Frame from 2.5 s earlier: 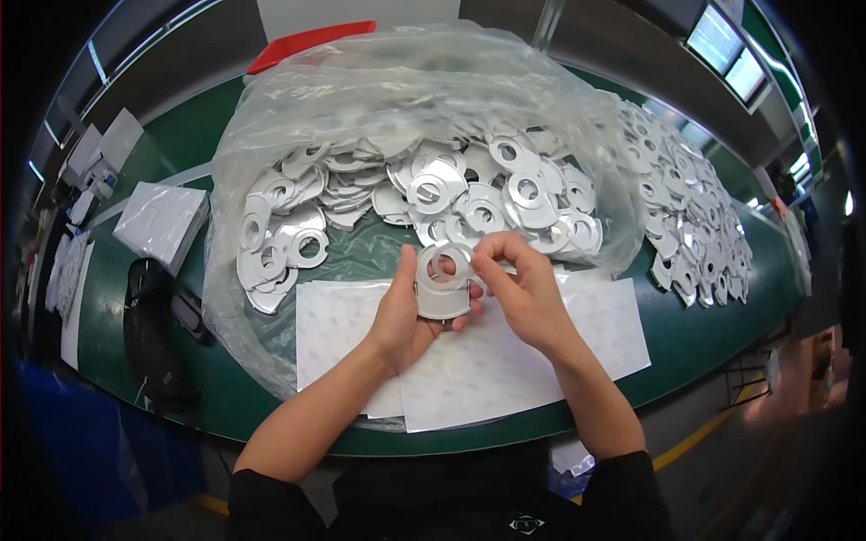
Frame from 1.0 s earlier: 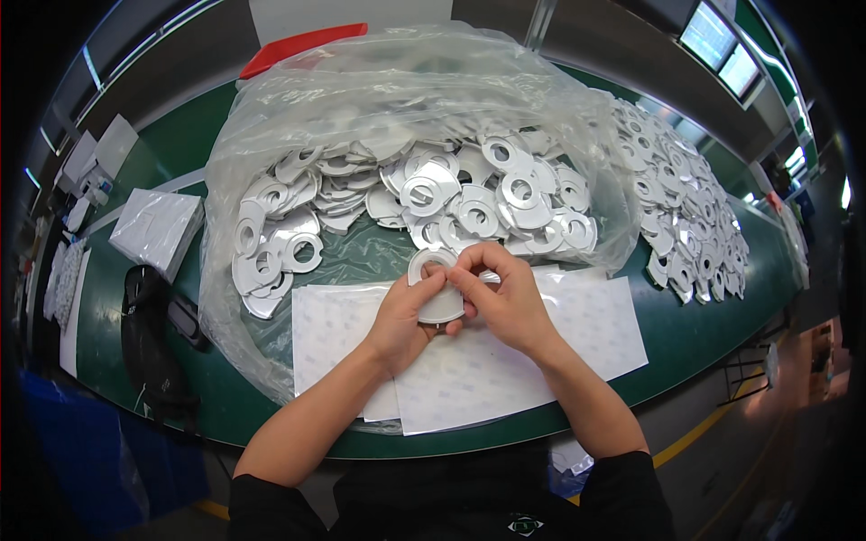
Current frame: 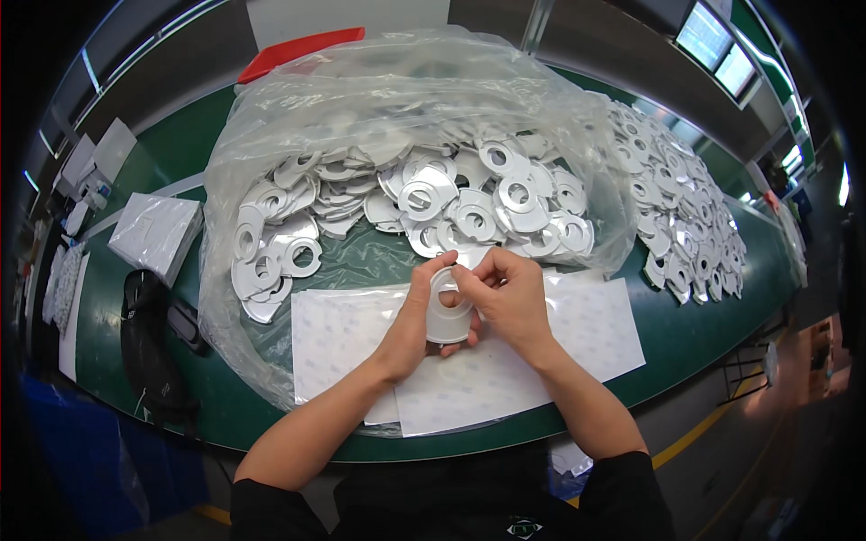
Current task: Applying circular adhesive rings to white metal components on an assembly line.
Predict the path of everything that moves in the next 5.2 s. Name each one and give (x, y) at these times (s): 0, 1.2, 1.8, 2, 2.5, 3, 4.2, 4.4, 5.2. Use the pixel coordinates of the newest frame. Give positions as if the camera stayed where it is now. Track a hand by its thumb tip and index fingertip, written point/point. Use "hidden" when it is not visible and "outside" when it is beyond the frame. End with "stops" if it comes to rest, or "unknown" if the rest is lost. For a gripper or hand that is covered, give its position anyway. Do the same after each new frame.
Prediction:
white metal plate with round hole: (448, 307) (466, 297) hidden hidden hidden hidden hidden hidden hidden
white metal plate with round hole: (248, 235) (248, 235) (241, 218) (239, 212) (379, 244) (393, 267) (426, 288) (429, 282) (431, 292)
translucent adhesive ring: (451, 292) (472, 282) hidden hidden hidden hidden hidden hidden hidden
translucent adhesive ring: hidden hidden hidden hidden hidden hidden (455, 260) (445, 265) (430, 276)
left hand: (418, 264)/(457, 258) (424, 254)/(455, 254) (242, 233)/(238, 235) (233, 211)/(237, 216) (378, 283)/(380, 269) (392, 315)/(396, 288) (420, 262)/(436, 255) (392, 247)/(444, 253) (394, 254)/(449, 270)
right hand: (460, 275)/(472, 291) (491, 256)/(500, 276) (435, 323)/(434, 307) (417, 355)/(422, 329) (421, 356)/(424, 326) (425, 349)/(430, 321) (475, 255)/(468, 265) (469, 261)/(465, 269) (451, 278)/(451, 280)

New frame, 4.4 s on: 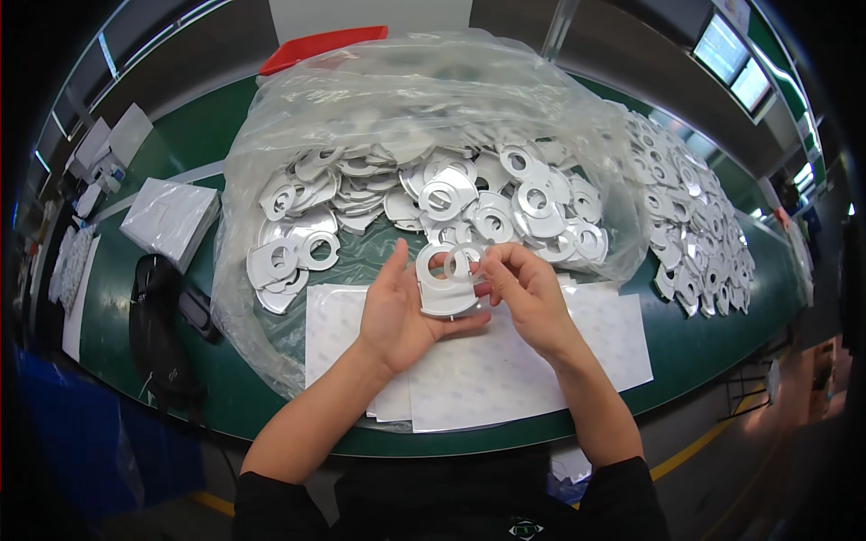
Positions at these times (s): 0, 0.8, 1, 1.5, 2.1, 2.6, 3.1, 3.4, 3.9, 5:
white metal plate with round hole: (445, 281) (446, 291) (447, 292) (447, 292) (448, 293) (460, 300) (458, 307) (454, 307) (655, 158) hidden
translucent adhesive ring: (463, 265) (447, 275) (448, 276) (446, 275) (446, 277) (461, 287) (464, 292) (459, 292) hidden hidden
white backing sheet: (534, 360) (534, 360) (534, 360) (534, 360) (534, 360) (534, 360) (534, 360) (534, 360) (534, 360) (660, 381)
left hand: (411, 245)/(461, 253) (412, 252)/(465, 271) (412, 251)/(467, 272) (412, 250)/(467, 272) (455, 280)/(461, 263) (465, 295)/(468, 258) (424, 252)/(465, 257) (421, 244)/(463, 259) (406, 241)/(437, 227) (375, 221)/(389, 218)
right hand: (487, 263)/(482, 270) (468, 279)/(467, 280) (468, 279)/(468, 279) (467, 279)/(468, 280) (474, 275)/(475, 266) (478, 276)/(482, 282) (466, 303)/(498, 292) (479, 286)/(489, 289) (680, 184)/(664, 187) (684, 434)/(678, 433)

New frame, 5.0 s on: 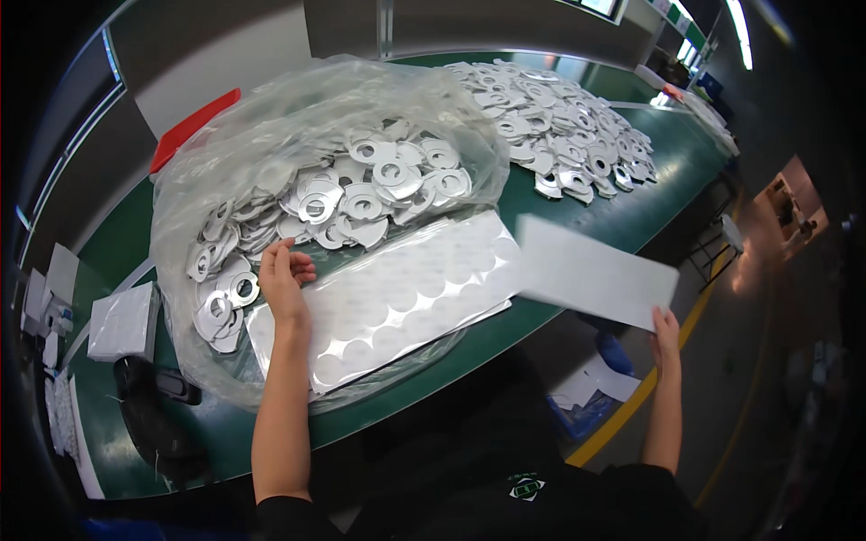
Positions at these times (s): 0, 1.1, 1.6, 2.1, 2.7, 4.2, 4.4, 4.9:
stack of adhesive ring sheets: (403, 300) (364, 307) (351, 317) (367, 305) stops
left hand: (280, 247)/(291, 241) (277, 367)/(251, 346) (234, 347)/(214, 294) (219, 271)/(214, 255) (300, 223)/(281, 205) (430, 236)/(400, 183) (426, 244)/(416, 202) (260, 205)/(255, 172)
right hand: (653, 311)/(648, 313) (502, 281)/(510, 249) (476, 246)/(480, 237) (422, 208)/(410, 167) (365, 170)/(345, 162) (351, 137)/(355, 126) (404, 158)/(417, 148) (330, 161)/(328, 149)

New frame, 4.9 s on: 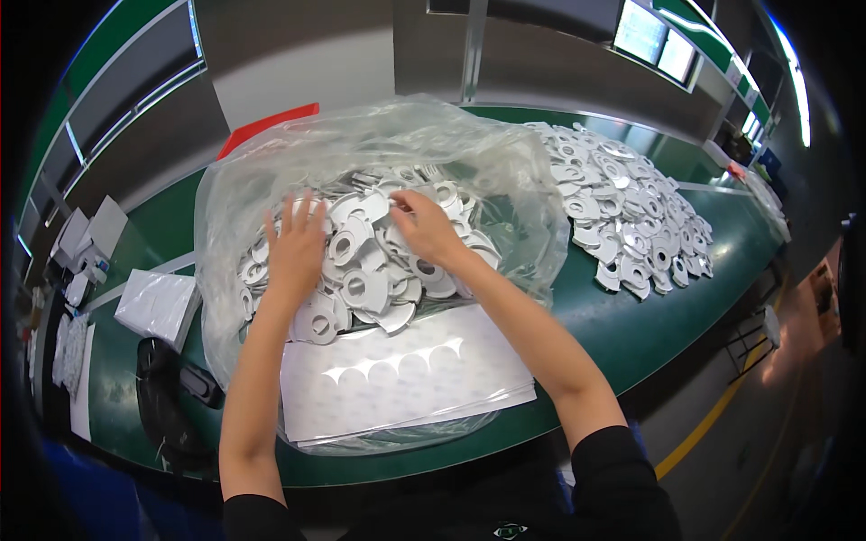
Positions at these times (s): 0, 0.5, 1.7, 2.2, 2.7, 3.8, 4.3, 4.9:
white metal plate with round hole: hidden (477, 267) (477, 281) (425, 315) (427, 313) (432, 318) stops
translucent adhesive ring: hidden hidden hidden hidden (470, 327) (432, 305) stops
left hand: (319, 238)/(319, 203) (438, 314)/(447, 279) (449, 310)/(440, 285) (391, 289)/(442, 291) (395, 290)/(443, 291) (399, 293)/(448, 305) stops
right hand: (396, 211)/(396, 197) (480, 266)/(478, 243) (486, 262)/(484, 255) (486, 323)/(486, 312) (486, 330)/(488, 318) (448, 304)/(449, 308) stops

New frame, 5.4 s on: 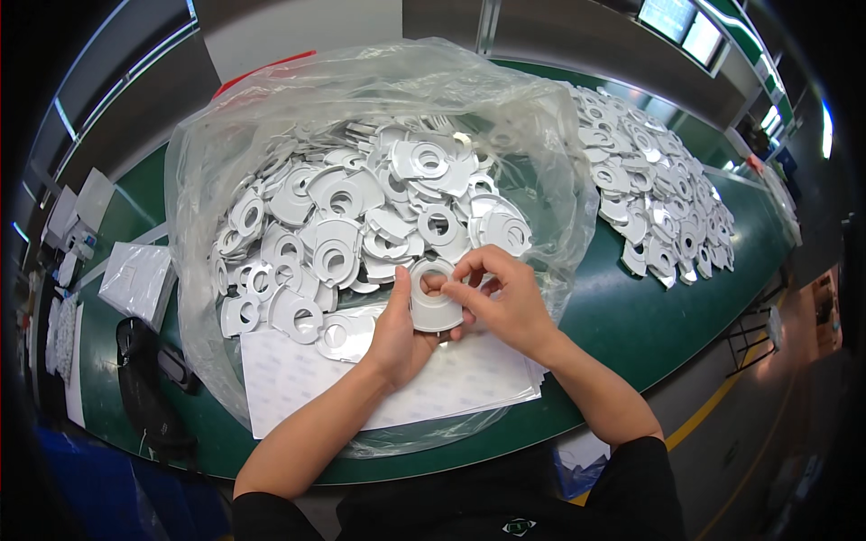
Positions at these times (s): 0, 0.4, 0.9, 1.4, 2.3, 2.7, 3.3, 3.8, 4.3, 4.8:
white metal plate with round hole: (436, 296) (441, 302) (448, 312) (442, 309) hidden hidden hidden hidden hidden hidden
white metal plate with round hole: (346, 337) (346, 337) (346, 337) (346, 337) (351, 342) (368, 296) (414, 292) (449, 302) (440, 293) (448, 306)
translucent adhesive ring: (433, 281) (440, 287) (451, 296) (445, 294) hidden hidden hidden hidden hidden hidden
translucent adhesive ring: hidden hidden hidden hidden hidden hidden hidden (485, 302) (491, 234) (506, 236)
left hand: (394, 266)/(451, 283) (400, 269)/(463, 289) (405, 273)/(477, 297) (392, 264)/(457, 299) (343, 362)/(340, 311) (350, 322)/(347, 301) (420, 281)/(408, 287) (453, 291)/(451, 269) (402, 259)/(460, 269) (394, 264)/(471, 284)
right hand: (452, 286)/(457, 274) (462, 276)/(459, 273) (446, 286)/(476, 288) (457, 304)/(476, 285) (580, 194)/(573, 182) (511, 355)/(505, 329) (506, 351)/(504, 326) (508, 343)/(504, 319) (501, 251)/(509, 238) (531, 235)/(538, 223)

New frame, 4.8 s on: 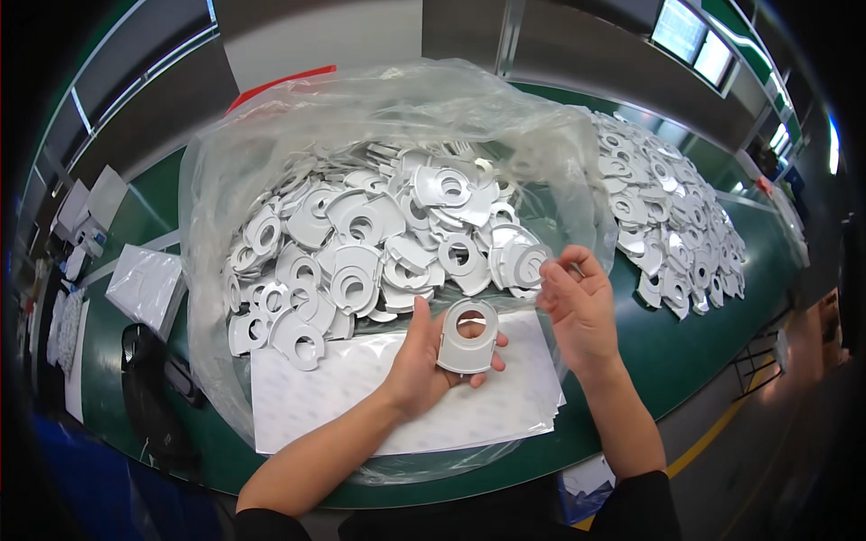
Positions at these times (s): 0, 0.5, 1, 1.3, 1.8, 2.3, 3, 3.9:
translucent adhesive ring: (529, 268) (517, 267) (462, 310) (461, 311) (460, 311) (458, 311) (452, 312) (479, 332)
left hand: (414, 292)/(490, 314) (415, 291)/(485, 309) (425, 295)/(480, 306) (425, 293)/(478, 307) (424, 293)/(477, 308) (431, 295)/(472, 310) (460, 319)/(469, 310) (427, 299)/(492, 338)
right hand: (554, 268)/(560, 256) (528, 286)/(539, 269) (485, 309)/(492, 295) (482, 309)/(490, 297) (481, 310)/(490, 299) (480, 313)/(489, 303) (494, 315)/(491, 297) (474, 329)/(514, 326)

